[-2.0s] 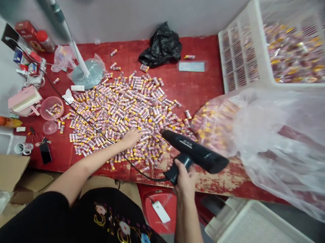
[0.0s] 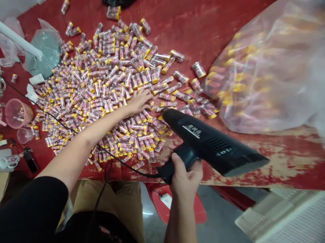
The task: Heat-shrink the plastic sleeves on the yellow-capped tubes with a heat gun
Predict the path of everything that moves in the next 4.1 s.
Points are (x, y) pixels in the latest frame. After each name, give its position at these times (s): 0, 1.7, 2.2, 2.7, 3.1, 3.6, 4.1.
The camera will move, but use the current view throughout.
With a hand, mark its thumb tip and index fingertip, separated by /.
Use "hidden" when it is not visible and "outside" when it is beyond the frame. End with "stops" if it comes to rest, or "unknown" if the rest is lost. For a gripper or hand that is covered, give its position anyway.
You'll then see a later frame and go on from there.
black heat gun: (202, 143) (136, 182) (120, 225) (139, 182) (169, 185) (209, 213) (252, 216)
pile of yellow-capped tubes: (112, 98) (77, 121) (77, 121) (77, 121) (82, 115) (89, 110) (98, 100)
left hand: (153, 106)/(153, 101) (29, 158)/(29, 164) unknown
right hand: (171, 150)/(176, 146) (120, 209)/(134, 196) (95, 220)/(120, 215) (113, 186)/(135, 178) (133, 194)/(154, 184) (160, 220)/(168, 196) (182, 201)/(188, 193)

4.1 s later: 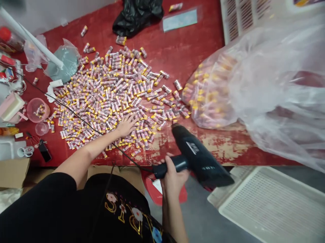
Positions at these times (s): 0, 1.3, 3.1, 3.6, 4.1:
black heat gun: (195, 157) hidden (162, 34) (131, 33) hidden
pile of yellow-capped tubes: (112, 101) (116, 96) hidden (119, 105) (112, 107)
left hand: (137, 127)/(138, 119) (151, 105)/(151, 96) unknown

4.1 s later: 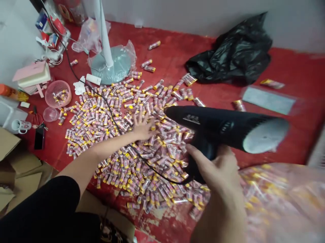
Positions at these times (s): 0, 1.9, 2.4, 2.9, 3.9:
black heat gun: hidden hidden (167, 222) (202, 242) outside
pile of yellow-capped tubes: (140, 138) (135, 144) (141, 140) (147, 135) (149, 138)
left hand: (159, 135)/(156, 120) (104, 146)/(102, 144) unknown

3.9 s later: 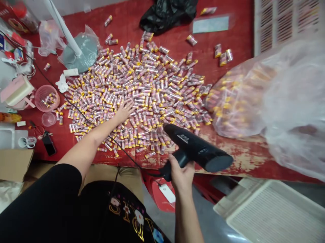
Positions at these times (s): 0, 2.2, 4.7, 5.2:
black heat gun: (192, 148) hidden (108, 109) (84, 142)
pile of yellow-capped tubes: (137, 98) (127, 101) (130, 95) (119, 105)
left hand: (133, 118)/(138, 109) (117, 121)/(120, 122) (91, 110)/(93, 107) (67, 138)/(70, 134)

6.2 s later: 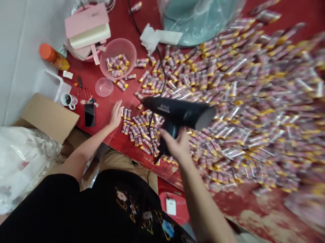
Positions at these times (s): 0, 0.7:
black heat gun: (177, 115) (202, 200)
pile of yellow-capped tubes: (229, 108) (274, 133)
left hand: (122, 109)/(124, 102) (147, 166)/(134, 160)
right hand: (159, 128)/(166, 127) (186, 200)/(183, 196)

